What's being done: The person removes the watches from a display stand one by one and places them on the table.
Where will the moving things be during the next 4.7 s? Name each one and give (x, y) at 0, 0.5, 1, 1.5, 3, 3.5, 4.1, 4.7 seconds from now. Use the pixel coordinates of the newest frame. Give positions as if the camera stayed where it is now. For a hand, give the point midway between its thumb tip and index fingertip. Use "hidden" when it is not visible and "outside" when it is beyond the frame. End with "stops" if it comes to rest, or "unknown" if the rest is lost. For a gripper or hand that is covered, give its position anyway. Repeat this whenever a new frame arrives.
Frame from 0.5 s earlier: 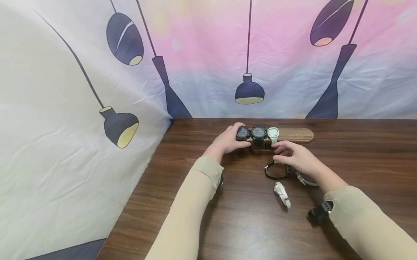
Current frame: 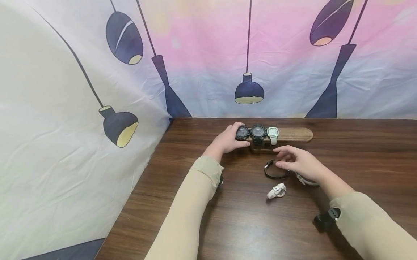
white-strap watch with rose-gold case: (277, 191) (277, 191) (277, 191) (277, 196) (266, 193) (266, 193) (263, 191) (259, 191)
right hand: (270, 157) (274, 166) (272, 176) (270, 187) (271, 195) (271, 191) (265, 187) (260, 190)

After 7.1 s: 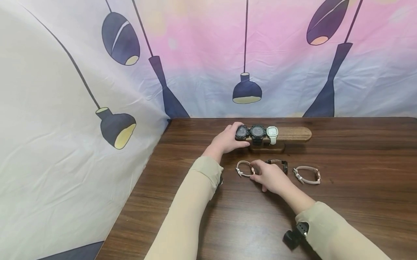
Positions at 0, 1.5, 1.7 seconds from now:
right hand: (245, 170) (270, 143) (272, 139)

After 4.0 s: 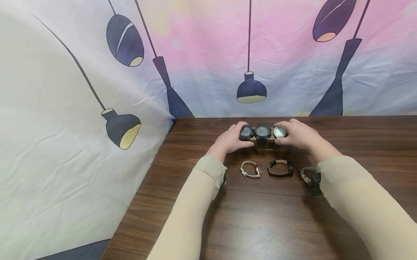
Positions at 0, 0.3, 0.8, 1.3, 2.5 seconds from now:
mint green digital watch: (280, 133) (281, 133) (284, 132) (290, 133) (307, 133)
right hand: (271, 134) (272, 134) (275, 134) (281, 134) (298, 134)

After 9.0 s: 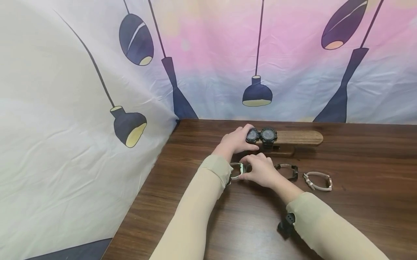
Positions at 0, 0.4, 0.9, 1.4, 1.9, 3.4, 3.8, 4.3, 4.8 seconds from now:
right hand: (234, 171) (235, 173) (235, 173) (236, 172) (241, 167) (290, 137) (288, 137) (283, 138) (282, 136)

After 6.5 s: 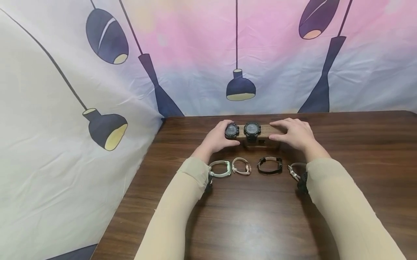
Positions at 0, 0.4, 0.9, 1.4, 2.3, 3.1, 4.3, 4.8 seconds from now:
black round sports watch: (232, 131) (229, 131) (229, 132) (226, 132) (210, 137) (203, 147) (197, 161) (196, 165)
left hand: (232, 132) (231, 132) (228, 133) (224, 132) (206, 137) (200, 148) (195, 162) (196, 165)

